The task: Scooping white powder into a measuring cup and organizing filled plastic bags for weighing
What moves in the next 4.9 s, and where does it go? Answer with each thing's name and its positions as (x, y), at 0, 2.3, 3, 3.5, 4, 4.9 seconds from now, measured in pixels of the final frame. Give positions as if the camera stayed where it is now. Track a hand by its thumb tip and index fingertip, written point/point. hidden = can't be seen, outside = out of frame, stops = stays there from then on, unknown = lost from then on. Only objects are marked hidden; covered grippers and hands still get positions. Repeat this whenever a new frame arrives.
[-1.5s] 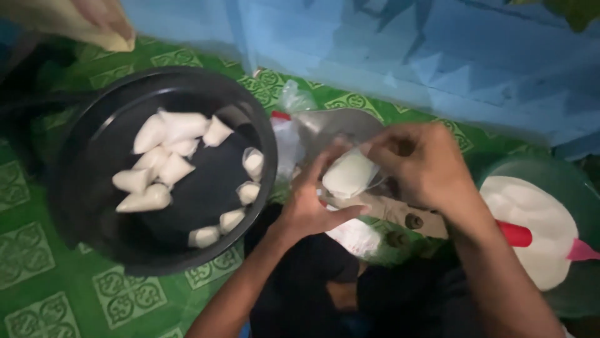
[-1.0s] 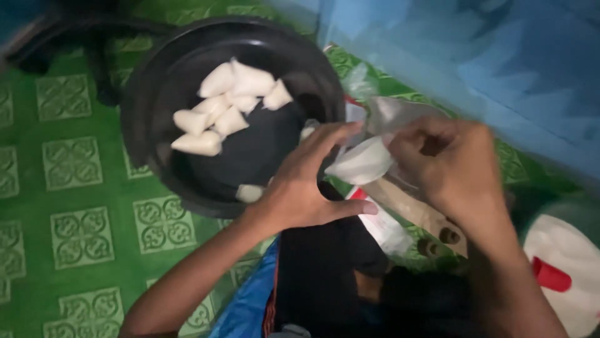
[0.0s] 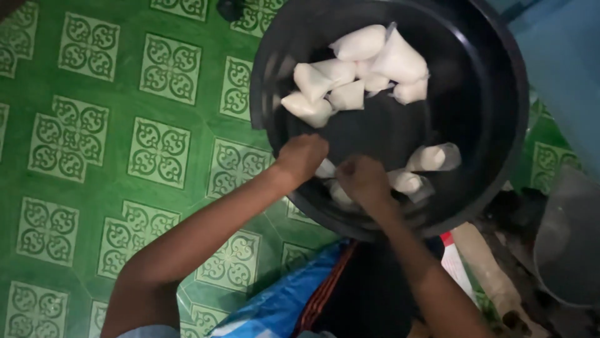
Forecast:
small clear plastic bag: hidden hidden hidden hidden (476, 311) outside
left hand: (319, 152)/(317, 160) outside (448, 315)/(449, 292) (445, 310)/(445, 287) (468, 318)/(485, 310) outside
right hand: (342, 168)/(344, 169) outside (442, 291)/(438, 292) (449, 288)/(462, 280) (463, 323)/(477, 315) outside

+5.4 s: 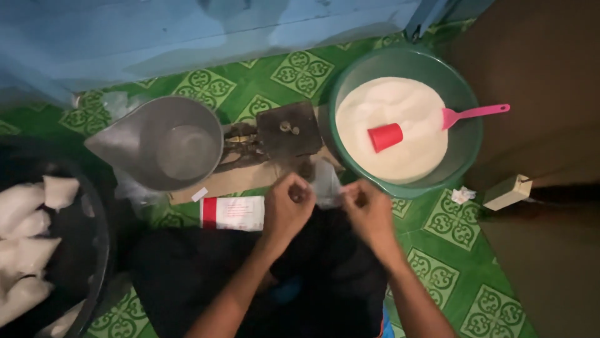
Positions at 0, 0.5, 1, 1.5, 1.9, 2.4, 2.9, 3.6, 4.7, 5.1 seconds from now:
small clear plastic bag: (325, 185) (340, 174) (352, 164) (347, 155) (344, 149) (358, 141) (371, 127) (385, 122) (386, 115) (379, 120)
red plastic cup: (385, 137) (385, 137) (385, 137) (385, 134) (394, 123) (399, 123) (416, 121) (414, 114) (415, 99) (430, 111)
left hand: (310, 191)/(306, 190) (328, 166)/(339, 166) (343, 163)/(346, 156) (340, 163)/(346, 149) (338, 157)/(340, 143) (359, 145)/(357, 130) (368, 133)/(370, 118) (387, 131)/(385, 113) (386, 115)/(385, 107) (379, 128)/(380, 108)
right hand: (343, 195)/(342, 191) (350, 188)/(347, 182) (362, 174)/(359, 167) (380, 135)/(403, 122) (384, 130)/(410, 106) (385, 125)/(395, 126) (416, 112)/(430, 119) (402, 117)/(434, 109) (391, 114)/(442, 86) (414, 118)/(449, 115)

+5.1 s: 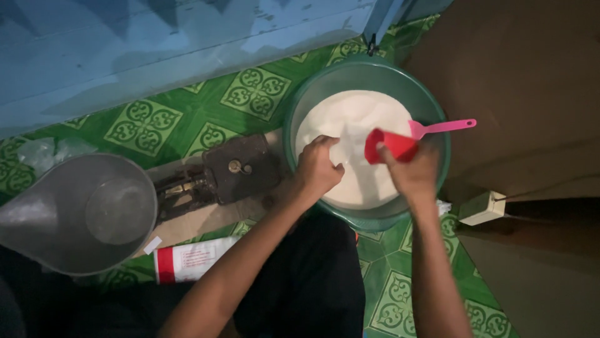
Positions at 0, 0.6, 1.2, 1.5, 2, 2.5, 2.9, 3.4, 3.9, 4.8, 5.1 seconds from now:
red plastic cup: (390, 146) (359, 180) (359, 180) (359, 180) (359, 180) (376, 160) (369, 163) (389, 145) (378, 142) (369, 135) (386, 141)
left hand: (339, 165)/(338, 141) (338, 165)/(340, 143) (335, 157)/(330, 163) (329, 160)/(334, 149) (331, 164)/(336, 148) (326, 167)/(327, 149) (331, 168)/(331, 146) (341, 167)/(338, 142) (352, 165)/(345, 140) (343, 146)/(344, 154) (342, 161)/(339, 138)
right hand: (374, 156)/(412, 146) (348, 154)/(364, 145) (355, 159)/(350, 153) (355, 163)/(351, 157) (357, 160)/(371, 152) (361, 169)/(395, 151) (356, 165)/(374, 168) (385, 141)/(407, 146) (356, 148)/(396, 137) (340, 148)/(395, 125) (370, 136)/(403, 139)

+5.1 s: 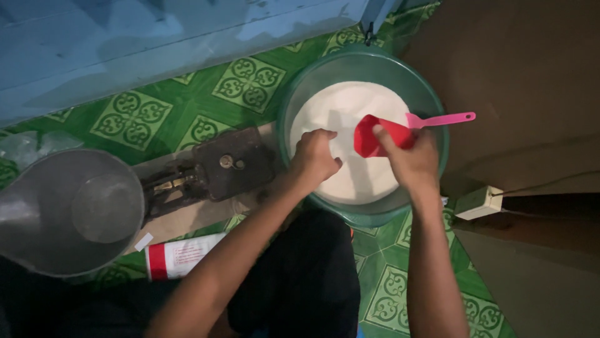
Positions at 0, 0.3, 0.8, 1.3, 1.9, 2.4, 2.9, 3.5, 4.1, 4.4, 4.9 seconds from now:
small clear plastic bag: (337, 150) (334, 151) (341, 152) (338, 163) (292, 169) (80, 217) (68, 218) (119, 201) (100, 212) (109, 202) (104, 204)
red plastic cup: (382, 137) (375, 161) (354, 176) stops
left hand: (338, 157)/(334, 133) (332, 161)/(332, 136) (336, 162)/(337, 137) (331, 154)/(331, 144) (284, 155)/(291, 139) (86, 193)/(92, 165) (54, 238)/(68, 214) (120, 203)/(124, 189) (95, 225)/(99, 209) (93, 236)/(97, 224) (94, 213)/(97, 214)
right hand: (366, 132)/(401, 134) (354, 169)/(387, 158) (366, 138)/(374, 130) (349, 150)/(351, 154) (314, 153)/(324, 155) (110, 183)/(136, 183) (120, 197)/(138, 192) (136, 194)/(155, 188) (111, 192)/(119, 180) (139, 172)/(134, 167) (138, 185)/(133, 170)

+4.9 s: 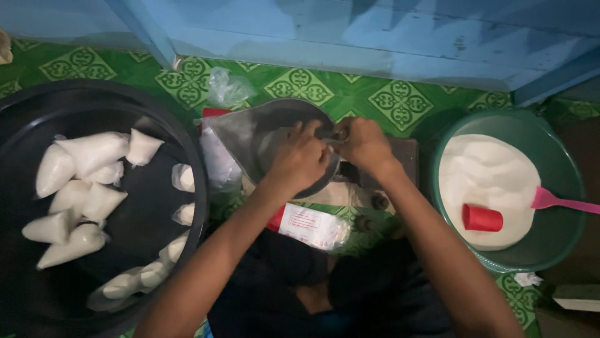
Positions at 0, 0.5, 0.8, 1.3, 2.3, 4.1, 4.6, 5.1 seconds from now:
small clear plastic bag: (330, 150) (335, 154) (336, 151) (337, 149) (311, 156) stops
red plastic cup: (482, 218) (482, 218) (482, 218) (482, 218) (482, 218) (510, 194) (525, 194) (530, 191)
left hand: (325, 154)/(320, 155) (322, 144)/(324, 137) (319, 141)/(324, 137) (322, 138)/(325, 129) (348, 226)/(347, 216) unknown
right hand: (340, 147)/(336, 133) (340, 147)/(345, 130) (347, 151)/(346, 131) (348, 151)/(353, 137) (494, 196)/(495, 191) (515, 199)/(517, 196) (522, 207)/(538, 195) (531, 203)/(544, 191)

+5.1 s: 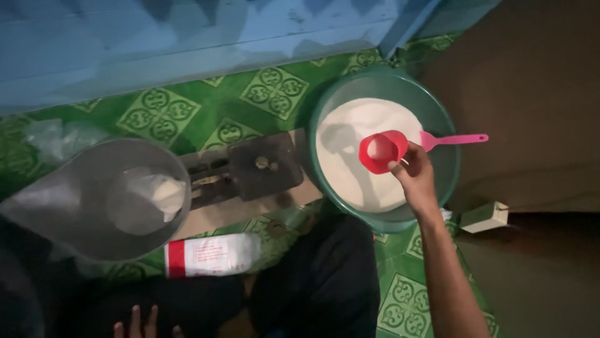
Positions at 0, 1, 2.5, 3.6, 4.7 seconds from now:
small clear plastic bag: (164, 195) (163, 195) (153, 195) (141, 200) (105, 220)
red plastic cup: (383, 152) (166, 152) (121, 170) (119, 175) (108, 180)
left hand: (174, 325)/(154, 307) (166, 222)/(82, 210) (161, 199)/(82, 198) (157, 204)/(79, 200) (240, 295)/(234, 271)
right hand: (391, 162)/(400, 145) (177, 169)/(197, 123) (149, 199)/(149, 135) (148, 202)/(143, 139) (145, 203)/(134, 147)

